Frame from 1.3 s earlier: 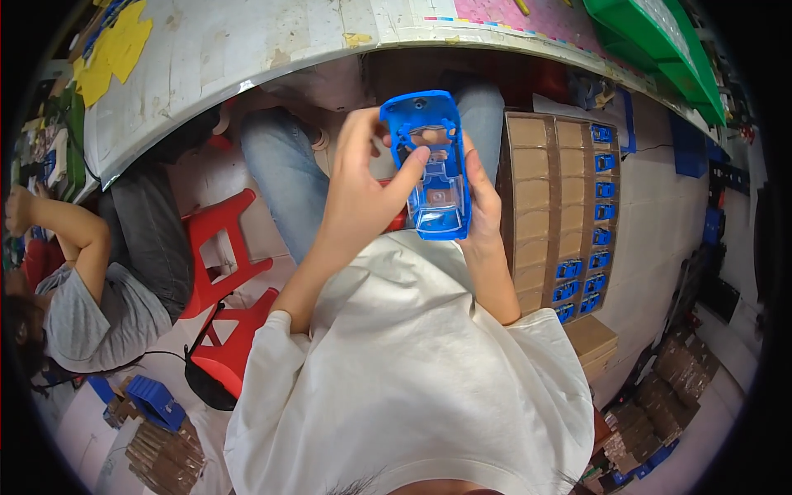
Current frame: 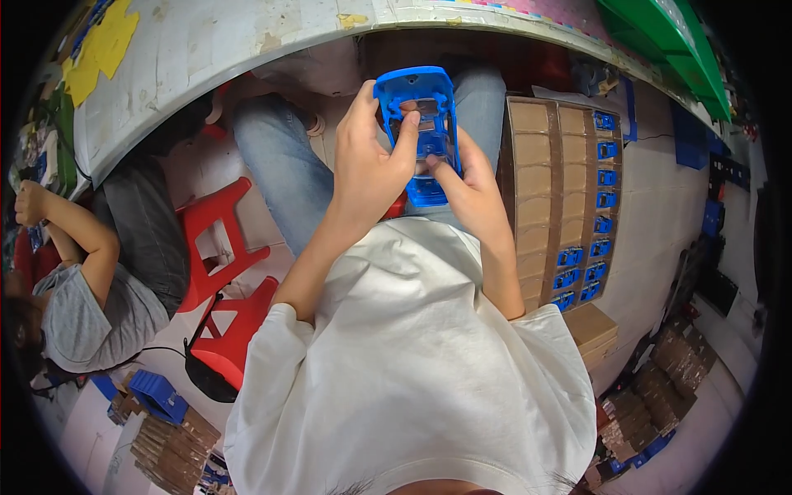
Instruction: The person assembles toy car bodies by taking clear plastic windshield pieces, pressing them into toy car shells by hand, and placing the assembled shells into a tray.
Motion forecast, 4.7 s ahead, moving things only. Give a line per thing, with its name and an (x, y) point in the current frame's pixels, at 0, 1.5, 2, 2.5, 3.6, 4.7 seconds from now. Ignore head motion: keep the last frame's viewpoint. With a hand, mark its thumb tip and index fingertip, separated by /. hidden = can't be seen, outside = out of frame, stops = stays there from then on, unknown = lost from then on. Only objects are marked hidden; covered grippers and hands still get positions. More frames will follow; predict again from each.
blue toy car shell: (420, 134) (416, 132) (429, 124) (435, 112) (113, 67) (112, 80)
clear plastic windshield piece: (424, 139) (419, 128) (431, 121) (435, 112) hidden hidden
blue toy car shell: (570, 256) (570, 256) (570, 256) (570, 256) (569, 257) (537, 119)
left hand: (415, 115)/(402, 101) (430, 148)/(424, 117) (419, 136)/(386, 91) (439, 172)/(433, 124) (137, 69)/(118, 68) outside
right hand: (432, 158)/(423, 126) (433, 150)/(426, 127) (433, 149)/(431, 124) (459, 141)/(434, 123) (564, 251)/(574, 257) (545, 123)/(553, 102)

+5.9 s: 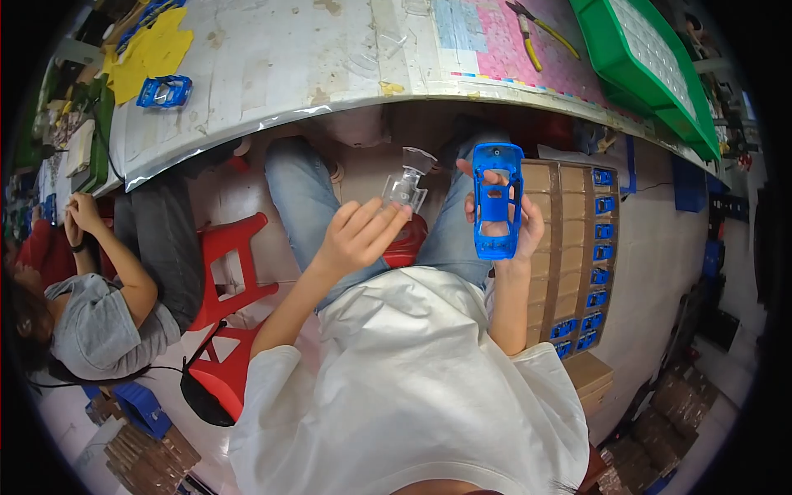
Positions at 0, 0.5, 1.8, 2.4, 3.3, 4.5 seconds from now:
blue toy car shell: (497, 200) (497, 204) (488, 211) (480, 203) (464, 199) (469, 202)
clear plastic windshield piece: (407, 183) (333, 130) (421, 197) (345, 158) (422, 197) (466, 218)
left hand: (394, 216)/(404, 209) (344, 153)/(346, 145) (381, 200)/(388, 196) (337, 180)/(338, 177) (398, 232)/(390, 225) (440, 245)/(464, 242)
right hand: (530, 194)/(487, 166) (532, 199)/(484, 169) (530, 207)/(467, 176) (513, 194)/(465, 168) (496, 187)/(452, 172) (501, 199)/(473, 171)

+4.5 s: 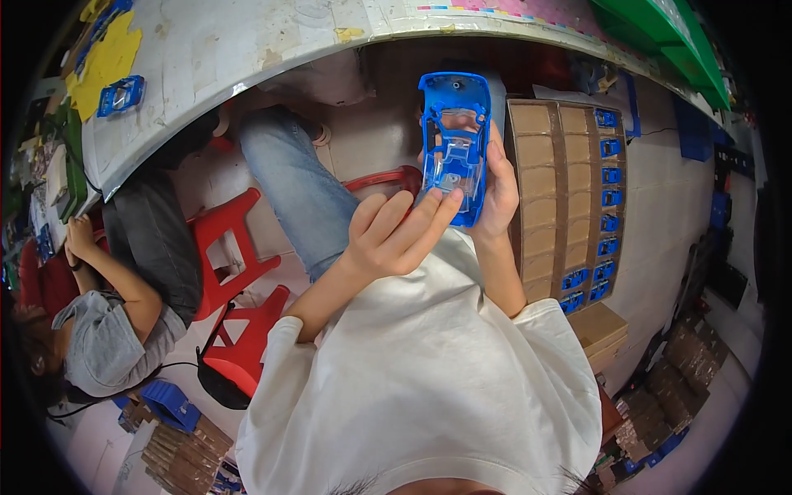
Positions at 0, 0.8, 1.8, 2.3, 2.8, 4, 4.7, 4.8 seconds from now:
blue toy car shell: (454, 148) (434, 156) (417, 155) (410, 148) (405, 146) (167, 68) (152, 59) (152, 59)
clear plastic windshield piece: (453, 167) (439, 162) (420, 155) (414, 150) (410, 148) hidden hidden hidden
left hand: (427, 202)/(454, 196) (402, 164)/(377, 140) (412, 140)/(396, 117) (403, 127)/(390, 114) (400, 127)/(384, 119) (177, 53)/(165, 58) (313, 22)/outside (315, 31)/(323, 9)
right hand: (492, 142)/(457, 112) (481, 140)/(436, 115) (431, 143)/(435, 144) (426, 164)/(414, 139) (424, 160)/(411, 142) (536, 179)/(545, 171) (580, 273)/(585, 290) (593, 268)/(601, 285)

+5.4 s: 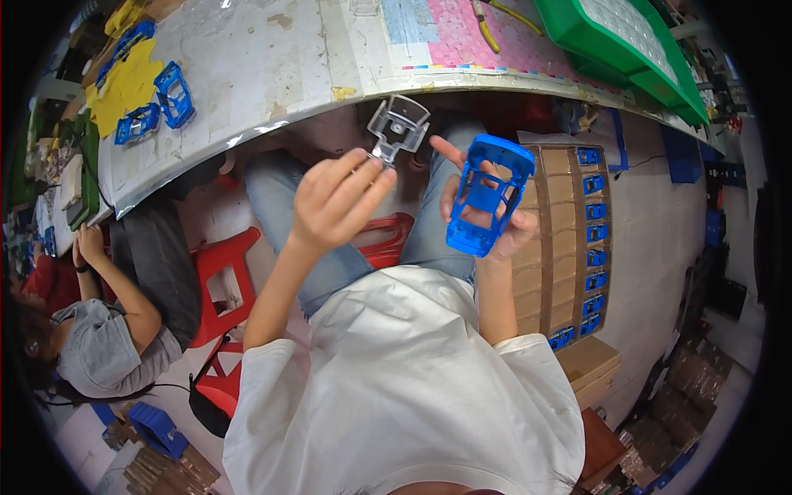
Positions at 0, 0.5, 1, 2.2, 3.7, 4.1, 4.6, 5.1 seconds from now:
blue toy car shell: (490, 196) (447, 194) (434, 196) (449, 207) (451, 192) (456, 196) (459, 200) (451, 213)
clear plastic windshield piece: (397, 130) (405, 168) (391, 165) (396, 182) (401, 172) (402, 175) (402, 171) (395, 197)
left hand: (378, 182)/(389, 174) (338, 174)/(336, 155) (373, 214)/(385, 206) (358, 185)/(360, 176) (358, 189)/(373, 185) (350, 184)/(365, 191) (368, 203)/(374, 199) (345, 177)/(354, 162)
right hand: (525, 215)/(475, 148) (495, 207)/(440, 153) (482, 206)/(427, 160) (490, 212)/(433, 184) (494, 190)/(430, 160) (498, 192)/(433, 162) (504, 198)/(433, 162) (500, 204)/(422, 176)

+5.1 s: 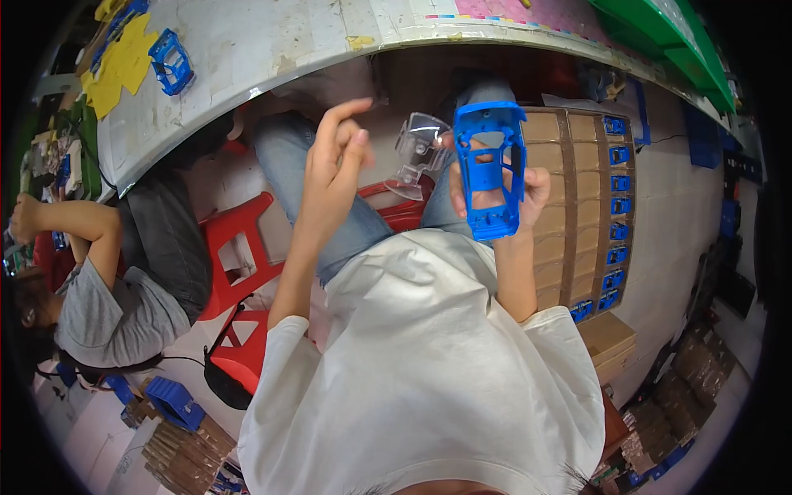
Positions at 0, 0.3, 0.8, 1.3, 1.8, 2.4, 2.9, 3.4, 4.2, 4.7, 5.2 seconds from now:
blue toy car shell: (491, 171) (481, 174) (478, 156) (469, 158) (460, 162) (466, 157) (452, 163) (437, 159) (428, 160) (428, 156) (420, 152)
clear plastic windshield piece: (420, 153) (395, 138) (473, 195) (464, 202) (453, 211) (465, 207) (452, 189) (444, 178) (433, 162) (432, 157) (425, 154)
left hand: (361, 131)/(371, 116) (379, 141)/(381, 125) (458, 239)/(466, 239) (450, 244)/(456, 249) (439, 248)/(440, 253) (436, 246)/(441, 249) (438, 219)/(446, 226) (423, 221)/(426, 211) (425, 145)/(411, 133) (429, 144)/(410, 128) (421, 131)/(406, 116)
right hand: (538, 165)/(450, 131) (523, 179)/(452, 136) (517, 160)/(464, 117) (510, 164)/(455, 121) (503, 167)/(447, 122) (508, 157)/(462, 113) (488, 166)/(453, 127) (479, 158)/(438, 132) (440, 151)/(442, 144) (444, 151)/(450, 148) (440, 151)/(440, 140)

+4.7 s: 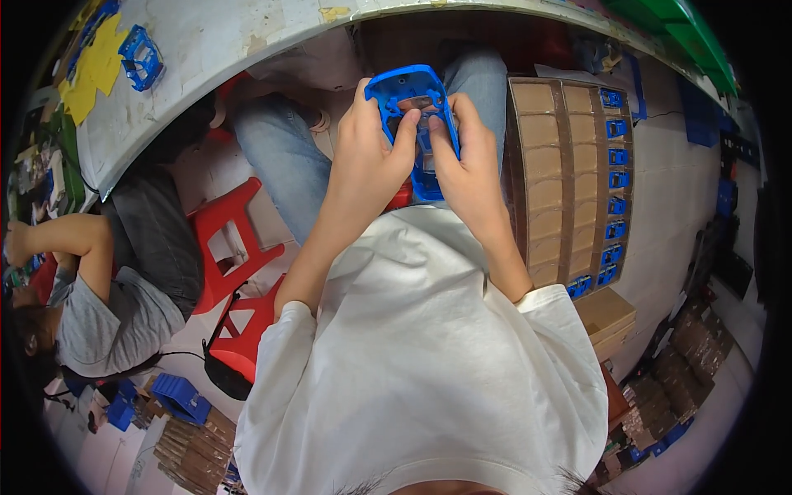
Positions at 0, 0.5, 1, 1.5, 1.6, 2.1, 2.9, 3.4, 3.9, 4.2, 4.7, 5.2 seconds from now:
blue toy car shell: (415, 130) (405, 125) (402, 120) (400, 120) (402, 122) (355, 108) (88, 115) (95, 123) stops
clear plastic windshield piece: (418, 131) (411, 128) (408, 121) (402, 117) (404, 120) hidden hidden hidden hidden hidden hidden hidden
blue toy car shell: (579, 286) (579, 286) (579, 286) (579, 286) (579, 286) (579, 286) (579, 286) (583, 282) (621, 265) (602, 168) (662, 81) (574, 110)
clear plastic windshield piece: hidden hidden hidden hidden hidden hidden hidden hidden outside outside (435, 14) (413, 95)
left hand: (414, 117)/(392, 100) (405, 103)/(387, 87) (402, 96)/(389, 92) (414, 130)/(401, 102) (413, 130)/(399, 101) (378, 113)/(319, 68) (96, 83)/(75, 99) outside outside outside (365, 29)/(387, 24) (338, 83)/(360, 80)
right hand: (432, 124)/(438, 120) (427, 124)/(426, 112) (420, 139)/(408, 112) (421, 140)/(412, 122) (420, 138)/(409, 121) (372, 171)/(380, 102) (579, 222)/(590, 229) (578, 274)/(581, 287) (618, 249)/(623, 264) (601, 169)/(607, 162) (611, 113)/(513, 27) (600, 147)/(482, 62)

